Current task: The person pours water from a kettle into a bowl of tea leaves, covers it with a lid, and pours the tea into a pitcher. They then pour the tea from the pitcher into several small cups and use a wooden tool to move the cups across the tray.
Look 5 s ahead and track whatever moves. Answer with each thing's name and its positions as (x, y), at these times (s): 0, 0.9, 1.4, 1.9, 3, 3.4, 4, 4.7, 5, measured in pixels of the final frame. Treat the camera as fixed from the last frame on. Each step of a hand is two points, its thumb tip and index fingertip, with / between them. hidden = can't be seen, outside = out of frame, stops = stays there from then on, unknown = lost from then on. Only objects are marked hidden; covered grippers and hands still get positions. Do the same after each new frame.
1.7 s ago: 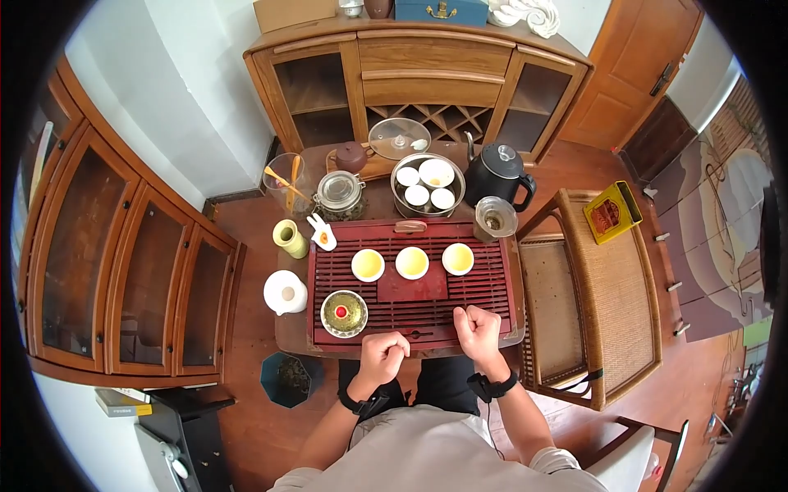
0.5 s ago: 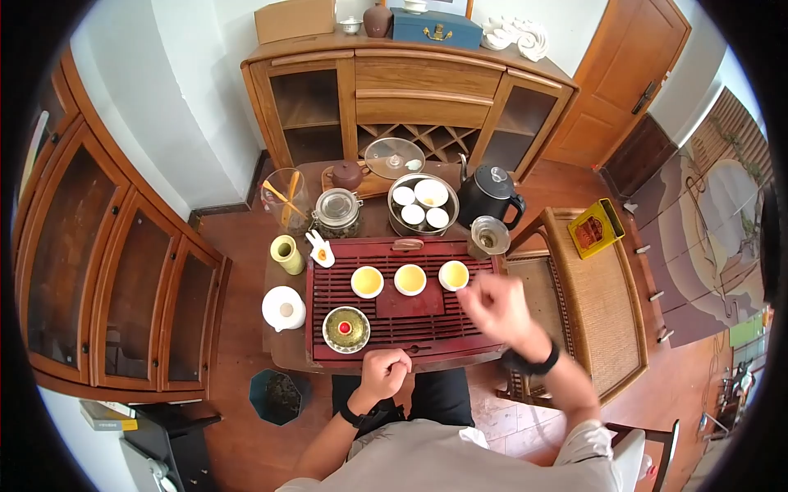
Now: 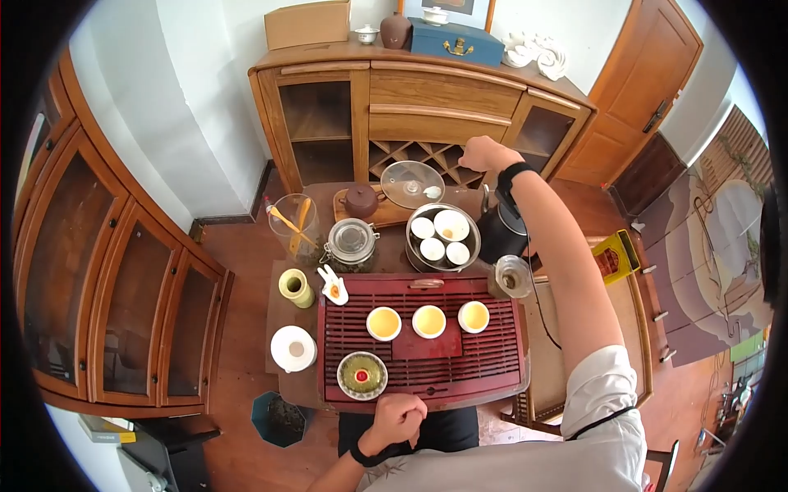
glass pot lid: (411, 184) (411, 185) (412, 184) (415, 171) (466, 216) (469, 235) (454, 211) (451, 237) (450, 237)
left hand: (416, 408)/(422, 413) (416, 410)/(423, 413) (415, 408)/(423, 413) (419, 410)/(424, 413) (424, 277)/(446, 268) (460, 218)/(474, 232) (459, 185)/(435, 193) (462, 221)/(442, 213) (463, 223)/(443, 214)
right hand: (463, 161)/(472, 163) (445, 179)/(446, 190) (440, 183)/(436, 185) (440, 172)/(441, 178) (515, 211)/(513, 226) (527, 239)/(514, 247) (517, 340)/(508, 355) (503, 358)/(505, 369) (501, 358)/(502, 369)

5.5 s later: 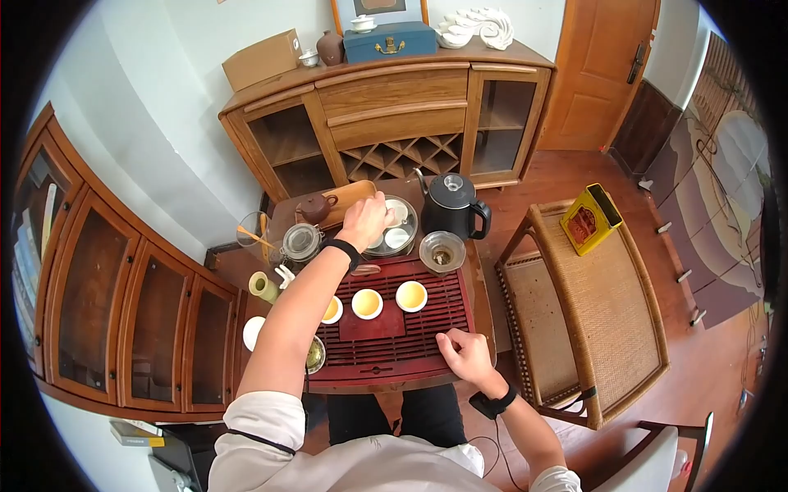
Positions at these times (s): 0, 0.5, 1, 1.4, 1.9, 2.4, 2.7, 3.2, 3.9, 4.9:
gaiwan lid with red knob: (313, 353) (313, 353) (313, 353) (313, 353) (313, 353) (305, 351) stops
left hand: (392, 210)/(376, 205) (394, 214)/(372, 202) (335, 235)/(330, 229) (302, 350)/(286, 309) (314, 374)/(282, 332) (317, 368)/(292, 337) (314, 367)/(288, 336) (304, 358)/(294, 343) stops

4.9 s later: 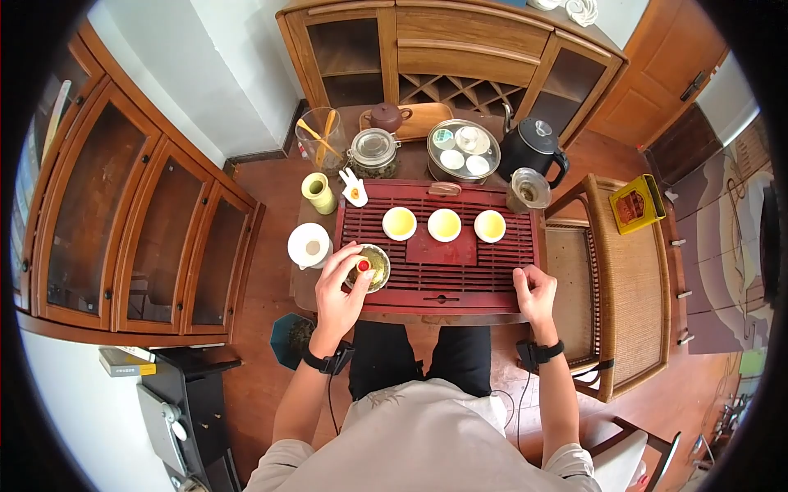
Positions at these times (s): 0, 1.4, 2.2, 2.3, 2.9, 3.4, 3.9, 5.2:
gaiwan bowl of tea leaves: (368, 268) (364, 270) (365, 269) (365, 270) (364, 270) (364, 269) (363, 269) (380, 285)
left hand: (369, 271)/(363, 257) (387, 285)/(339, 239) (387, 283)/(339, 239) (386, 284)/(338, 239) (385, 285)/(339, 239) (385, 285)/(343, 239) (386, 284)/(344, 239) (400, 329)/(388, 302)

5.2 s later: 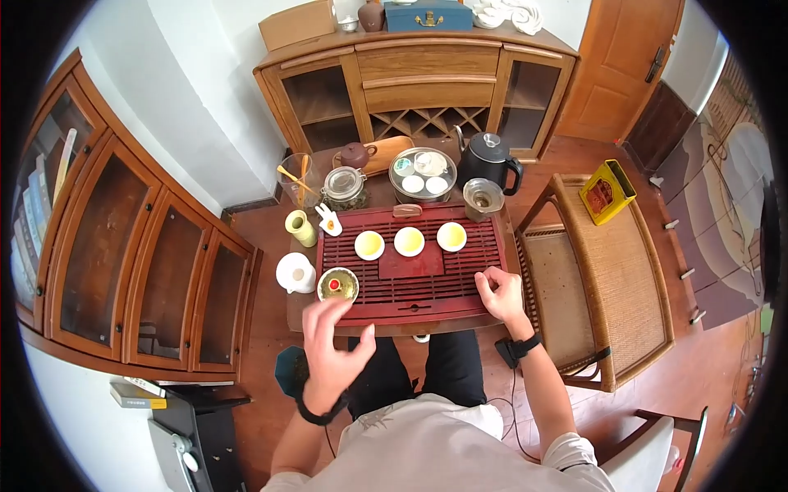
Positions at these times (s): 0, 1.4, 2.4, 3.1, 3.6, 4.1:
small white cup of tea: (369, 245) (375, 225) hidden (375, 221) stops
small white cup of tea: (409, 241) (409, 241) (409, 241) (412, 243) (422, 274) (420, 290)
left hand: (366, 327)/(349, 301) (377, 243)/(374, 216) (399, 251)/(399, 216) (401, 258)/(410, 233) (413, 289)/(418, 263) (411, 305)/(413, 278)

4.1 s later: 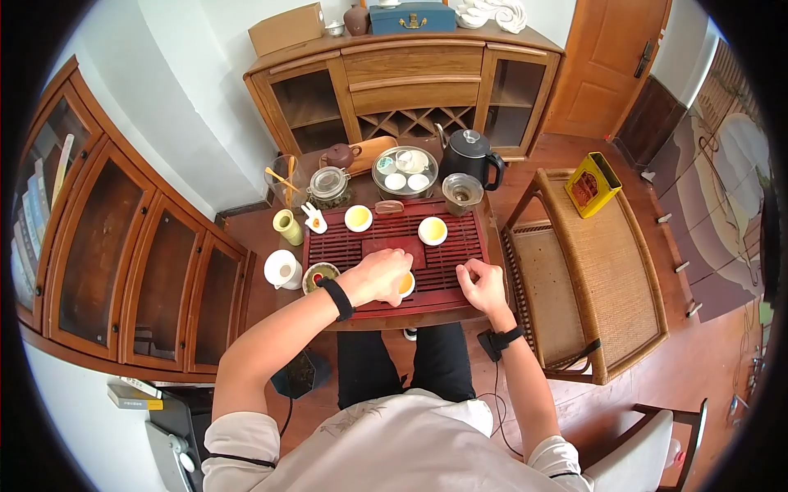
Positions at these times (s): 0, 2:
left hand: (393, 298)/(395, 272) (429, 239)/(423, 219)

